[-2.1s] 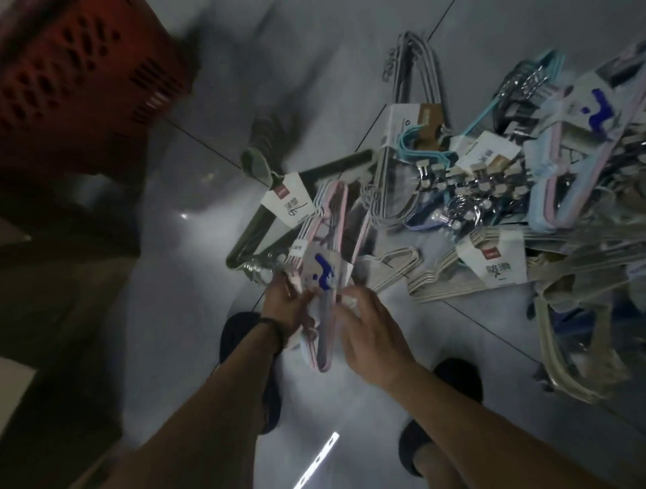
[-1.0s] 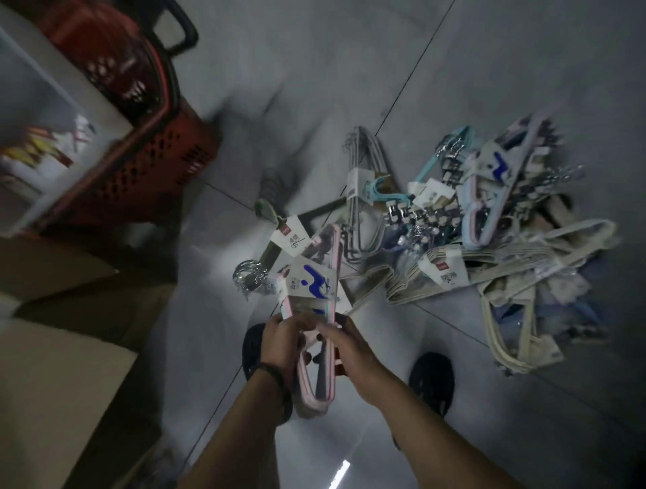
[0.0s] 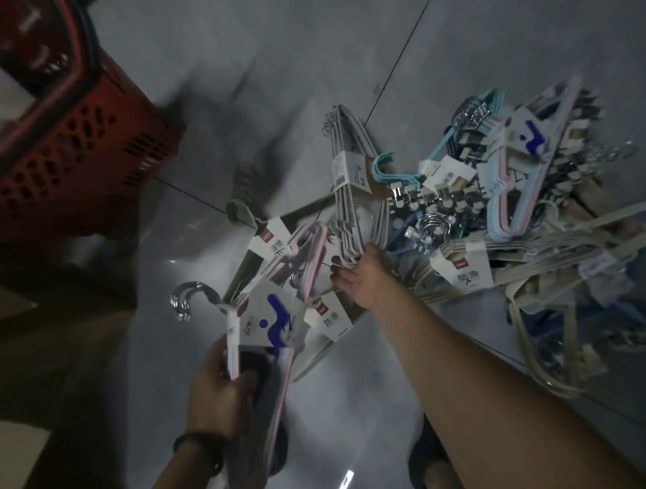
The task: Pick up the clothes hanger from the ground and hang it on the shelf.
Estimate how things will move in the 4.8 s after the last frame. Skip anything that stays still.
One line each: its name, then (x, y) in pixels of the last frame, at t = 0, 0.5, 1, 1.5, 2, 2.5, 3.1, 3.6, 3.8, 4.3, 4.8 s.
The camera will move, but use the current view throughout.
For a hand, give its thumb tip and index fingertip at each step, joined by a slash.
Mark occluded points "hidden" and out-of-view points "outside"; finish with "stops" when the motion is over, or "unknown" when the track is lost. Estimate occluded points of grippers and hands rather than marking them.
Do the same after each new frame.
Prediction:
pink hanger pack with blue logo: (271, 333) (247, 338) hidden hidden hidden hidden hidden hidden hidden hidden hidden
left hand: (260, 371)/(258, 347) (240, 374)/(224, 327) unknown
right hand: (363, 247)/(342, 257) (347, 261)/(357, 264) unknown

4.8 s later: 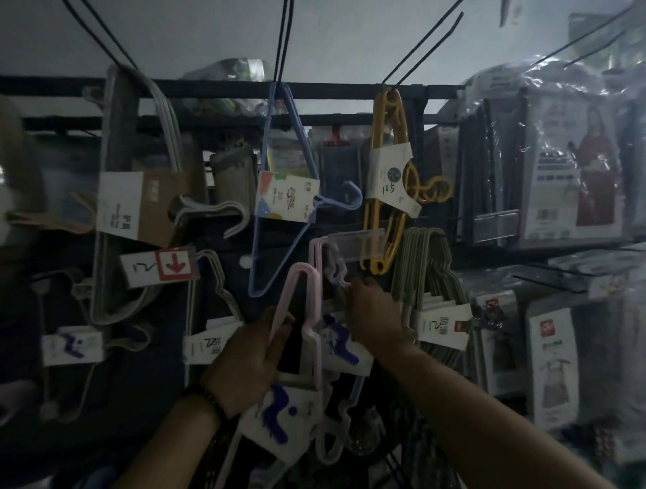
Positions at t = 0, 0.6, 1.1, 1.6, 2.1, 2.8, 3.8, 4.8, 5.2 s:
pink hanger pack with blue logo: (340, 348) (327, 308) (327, 308) (327, 308) hidden hidden hidden hidden hidden
pink hanger pack with blue logo: (283, 398) (333, 376) (355, 367) (349, 351) (335, 349) hidden hidden hidden hidden
left hand: (287, 325)/(298, 328) (308, 308)/(314, 299) (343, 325)/(337, 279) (339, 345)/(330, 304) outside/(287, 476) unknown
right hand: (348, 295)/(352, 294) (336, 327)/(335, 282) (379, 310)/(379, 276) (351, 296)/(349, 283) (359, 360)/(363, 339) unknown

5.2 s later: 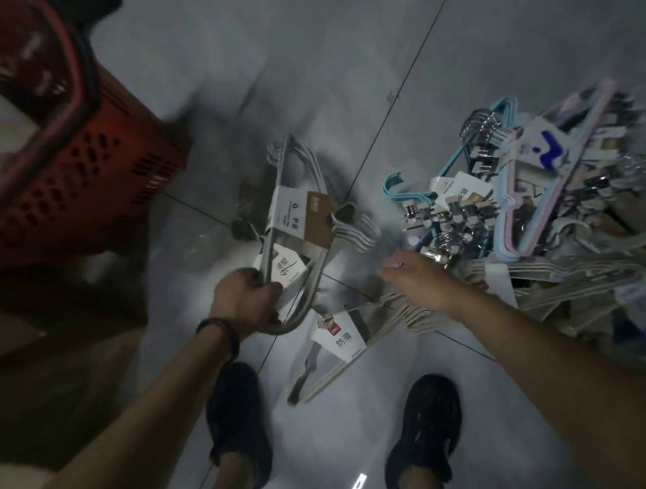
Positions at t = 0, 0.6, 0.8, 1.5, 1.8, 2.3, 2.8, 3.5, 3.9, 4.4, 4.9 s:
grey hanger pack with brown and white label: (300, 224) (348, 323) (378, 317) (387, 332) (395, 340) (410, 328) (357, 352) (329, 343) (379, 430) hidden hidden
beige hanger pack with white and red label: (340, 338) (340, 338) (340, 338) (325, 338) (308, 324) (295, 348) (333, 325) (314, 337) (350, 424) hidden hidden
left hand: (280, 285)/(273, 299) (307, 378)/(314, 390) (310, 361)/(293, 347) (309, 339)/(306, 329) (288, 336)/(286, 327) (330, 385)/(322, 365) (283, 334)/(307, 338) (318, 317)/(324, 326) (382, 411)/(366, 393) unknown
right hand: (378, 268)/(381, 273) (368, 331)/(365, 317) (398, 329)/(392, 313) (411, 343)/(401, 326) (425, 347)/(413, 339) (441, 362)/(463, 370) (379, 376)/(379, 361) (337, 332)/(345, 331) (436, 446)/(479, 455) unknown

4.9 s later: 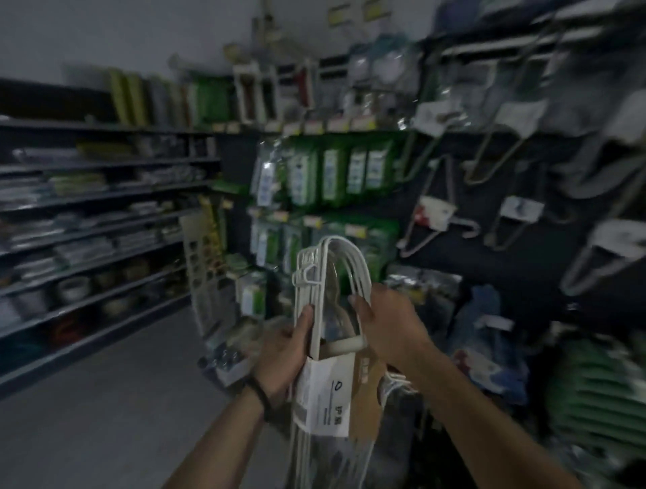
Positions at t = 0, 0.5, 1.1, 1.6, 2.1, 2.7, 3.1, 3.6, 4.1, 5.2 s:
grey hanger pack with brown and white label: (338, 383) (590, 317) outside outside outside outside stops
beige hanger pack with white and red label: (358, 482) (520, 259) (564, 152) (616, 118) (614, 127) (561, 159) (616, 189) outside outside (639, 228)
left hand: (310, 300)/(329, 338) (517, 199)/(512, 213) (624, 91)/(637, 99) outside outside (570, 93)/(570, 106) (617, 129)/(624, 135) (638, 216)/(644, 199) outside (599, 261)/(606, 256)
right hand: (352, 293)/(363, 309) outside outside outside outside outside outside outside outside (643, 230)/outside

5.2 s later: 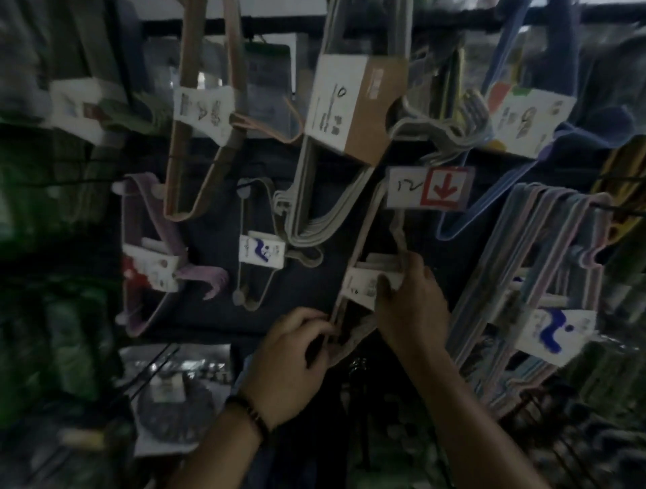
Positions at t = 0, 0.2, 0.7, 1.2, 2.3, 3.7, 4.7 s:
left hand: (328, 344)/(337, 335) (216, 457)/(227, 454) unknown
right hand: (382, 280)/(400, 251) (258, 415)/(257, 413) unknown

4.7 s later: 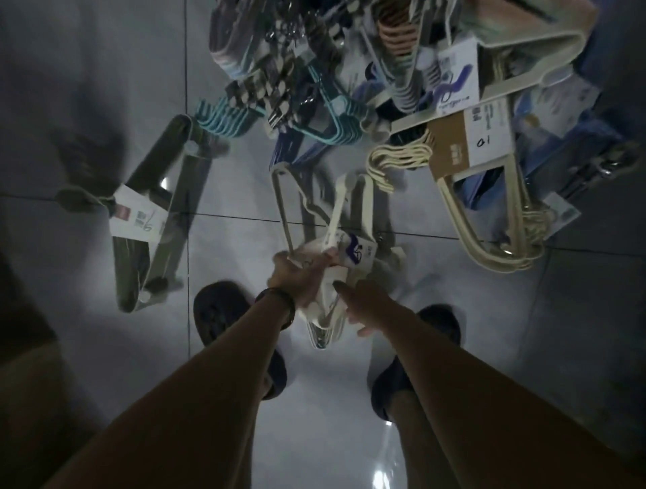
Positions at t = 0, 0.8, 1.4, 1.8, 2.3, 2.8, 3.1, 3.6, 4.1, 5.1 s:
beige hanger pack with white and red label: (313, 257) (349, 326) hidden hidden hidden hidden hidden hidden hidden hidden
white hanger pack with blue logo: (348, 252) (396, 292) hidden hidden hidden hidden hidden hidden hidden hidden
left hand: (334, 248)/(290, 253) (371, 281)/(329, 288) unknown
right hand: (338, 288)/(341, 303) (419, 346)/(410, 350) unknown

